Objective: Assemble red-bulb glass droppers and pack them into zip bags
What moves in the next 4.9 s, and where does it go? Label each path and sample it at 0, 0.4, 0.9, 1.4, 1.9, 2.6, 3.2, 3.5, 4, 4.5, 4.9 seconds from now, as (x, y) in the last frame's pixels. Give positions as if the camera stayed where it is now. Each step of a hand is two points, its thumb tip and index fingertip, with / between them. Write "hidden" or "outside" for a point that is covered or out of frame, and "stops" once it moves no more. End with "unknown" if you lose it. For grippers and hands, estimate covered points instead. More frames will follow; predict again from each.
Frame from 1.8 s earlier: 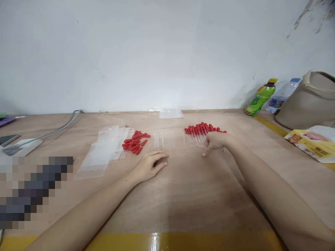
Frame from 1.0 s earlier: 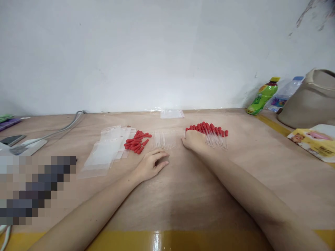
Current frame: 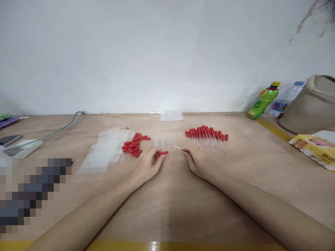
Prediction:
pile of red rubber bulbs: (135, 145) (135, 145) (135, 145) (135, 145) (135, 145) (135, 145) (135, 145) (135, 145) (135, 145) (138, 142) (141, 140)
clear glass dropper tube: (181, 149) (176, 154) (175, 158) (177, 161) (177, 164) (176, 162) (219, 129) hidden hidden hidden hidden
red rubber bulb: (163, 153) (165, 154) (164, 158) (165, 163) (165, 166) (165, 162) (216, 121) hidden hidden hidden hidden
left hand: (163, 155)/(163, 154) (166, 157)/(167, 154) (168, 161)/(169, 162) (168, 165)/(170, 166) (169, 167)/(171, 166) (169, 164)/(171, 163) (167, 162)/(169, 161) (168, 162)/(170, 161) (167, 162)/(170, 161) (144, 141)/(145, 138) (145, 142)/(142, 138)
right hand: (187, 154)/(182, 152) (184, 157)/(179, 157) (181, 160)/(177, 162) (183, 161)/(179, 164) (178, 163)/(182, 169) (176, 162)/(178, 169) (216, 128)/(219, 133) (219, 139)/(222, 141) (182, 141)/(184, 143) (179, 143)/(179, 139) (180, 144)/(180, 141)

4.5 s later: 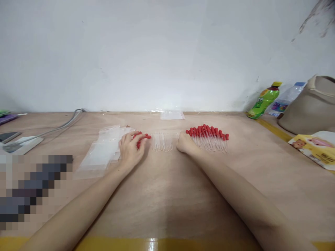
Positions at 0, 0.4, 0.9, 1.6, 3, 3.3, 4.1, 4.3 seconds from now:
pile of red rubber bulbs: (140, 139) (142, 138) (151, 138) (150, 142) stops
clear glass dropper tube: hidden hidden (184, 139) (185, 139) (184, 150) (180, 156) (180, 158) (180, 160)
red rubber bulb: hidden hidden hidden (134, 155) (158, 161) (168, 154) (169, 156) (169, 160)
left hand: (145, 140)/(145, 136) (145, 141)/(143, 137) (154, 140)/(153, 139) (145, 131)/(144, 131) (163, 163)/(159, 162) (171, 157)/(169, 157) (172, 159)/(172, 158) (173, 162)/(173, 162)
right hand: (179, 142)/(180, 138) (181, 143)/(180, 140) (184, 143)/(183, 141) (188, 145)/(184, 138) (191, 155)/(187, 152) (186, 160)/(182, 158) (185, 161)/(181, 160) (185, 161)/(180, 161)

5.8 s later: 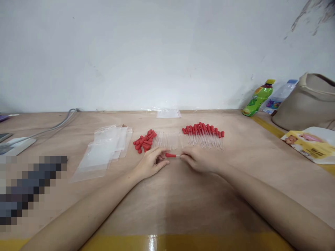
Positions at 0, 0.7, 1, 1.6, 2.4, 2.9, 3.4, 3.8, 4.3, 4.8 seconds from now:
clear glass dropper tube: hidden hidden hidden hidden (180, 146) (184, 148) (177, 152) (174, 155) (176, 156) (176, 157)
red rubber bulb: hidden hidden hidden hidden (140, 140) (167, 152) (165, 151) (163, 152) (164, 157) (164, 158)
left hand: (168, 161)/(170, 152) (168, 160)/(170, 158) (168, 161)/(170, 158) (168, 160)/(171, 159) (144, 139)/(140, 141) (165, 153)/(164, 154) (166, 154)/(168, 152) (165, 154)/(167, 153) (169, 159)/(169, 158) (169, 161)/(170, 157)
right hand: (182, 155)/(183, 161) (200, 132)/(201, 138) (198, 131)/(201, 138) (181, 138)/(183, 140) (187, 149)/(187, 150) (185, 150)/(181, 149) (183, 155)/(179, 154) (179, 160)/(177, 160) (184, 156)/(179, 156) (182, 157)/(182, 159)

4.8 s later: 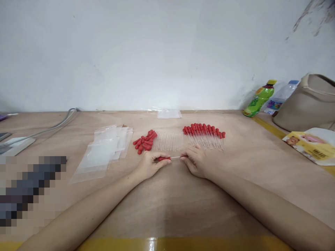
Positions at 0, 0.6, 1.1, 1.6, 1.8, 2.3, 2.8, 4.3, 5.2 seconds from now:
clear glass dropper tube: (177, 158) (176, 160) (176, 160) (196, 132) hidden hidden hidden hidden hidden
red rubber bulb: (165, 159) (164, 161) (165, 161) (190, 124) hidden hidden hidden hidden hidden
red rubber bulb: hidden hidden hidden hidden hidden hidden hidden (165, 154) (166, 161)
right hand: (183, 157)/(183, 160) (178, 159)/(181, 166) (177, 159)/(181, 168) (197, 131)/(199, 138) (193, 132)/(196, 138) (185, 135)/(189, 139) (182, 137)/(185, 142) (183, 156)/(180, 154) (182, 159)/(179, 159)

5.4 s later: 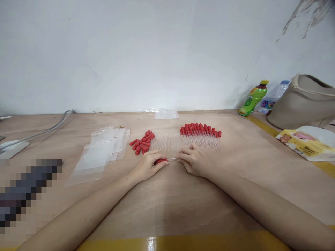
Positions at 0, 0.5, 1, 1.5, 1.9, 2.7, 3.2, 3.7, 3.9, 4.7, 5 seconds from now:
clear glass dropper tube: (174, 159) (174, 157) (173, 159) (173, 158) (194, 132) hidden hidden hidden hidden hidden hidden
red rubber bulb: (162, 160) (162, 157) (162, 160) (162, 158) (189, 123) hidden hidden hidden hidden hidden hidden
clear glass dropper tube: hidden hidden hidden hidden hidden hidden hidden (179, 134) (179, 142) (175, 153) (173, 156)
red rubber bulb: (133, 142) (133, 142) (133, 142) (133, 142) (133, 142) (133, 142) (133, 142) (133, 143) (133, 142) (163, 152) (162, 153)
left hand: (168, 162)/(168, 161) (166, 160)/(167, 158) (167, 162)/(168, 160) (167, 160)/(167, 156) (167, 160)/(168, 156) (167, 161)/(168, 156) (162, 153)/(163, 151) (134, 142)/(133, 143) (132, 140)/(132, 141) (165, 155)/(166, 154) (165, 155)/(166, 156)
right hand: (180, 158)/(178, 159) (180, 156)/(179, 158) (177, 158)/(177, 161) (176, 158)/(178, 160) (194, 134)/(195, 139) (180, 138)/(183, 142) (177, 139)/(180, 143) (181, 137)/(182, 139) (181, 145)/(182, 147) (181, 157)/(178, 155) (178, 160)/(175, 159)

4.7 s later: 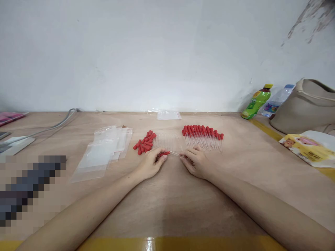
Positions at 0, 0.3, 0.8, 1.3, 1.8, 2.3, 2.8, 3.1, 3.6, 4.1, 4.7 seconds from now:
clear glass dropper tube: (177, 154) (175, 157) (177, 159) (177, 159) (177, 161) (179, 160) (183, 137) (181, 140) stops
red rubber bulb: (165, 153) (164, 153) (164, 159) (165, 161) (165, 162) (167, 157) (180, 130) stops
clear glass dropper tube: hidden hidden hidden hidden hidden hidden hidden hidden hidden (182, 140) (182, 148)
left hand: (167, 156)/(168, 154) (167, 156)/(168, 157) (169, 161)/(170, 161) (170, 163)/(171, 162) (170, 165)/(171, 163) (169, 160)/(170, 154) (169, 160)/(169, 158) (169, 160)/(170, 158) (170, 160)/(171, 159) (157, 146)/(156, 148) (143, 142)/(137, 146)
right hand: (183, 158)/(180, 156) (180, 161)/(177, 160) (183, 159)/(180, 160) (184, 158)/(182, 161) (180, 160)/(182, 167) (183, 160)/(184, 165) (184, 136)/(186, 141) (183, 138)/(186, 141) (180, 140)/(183, 143) (184, 142)/(187, 145) (186, 152)/(184, 149)

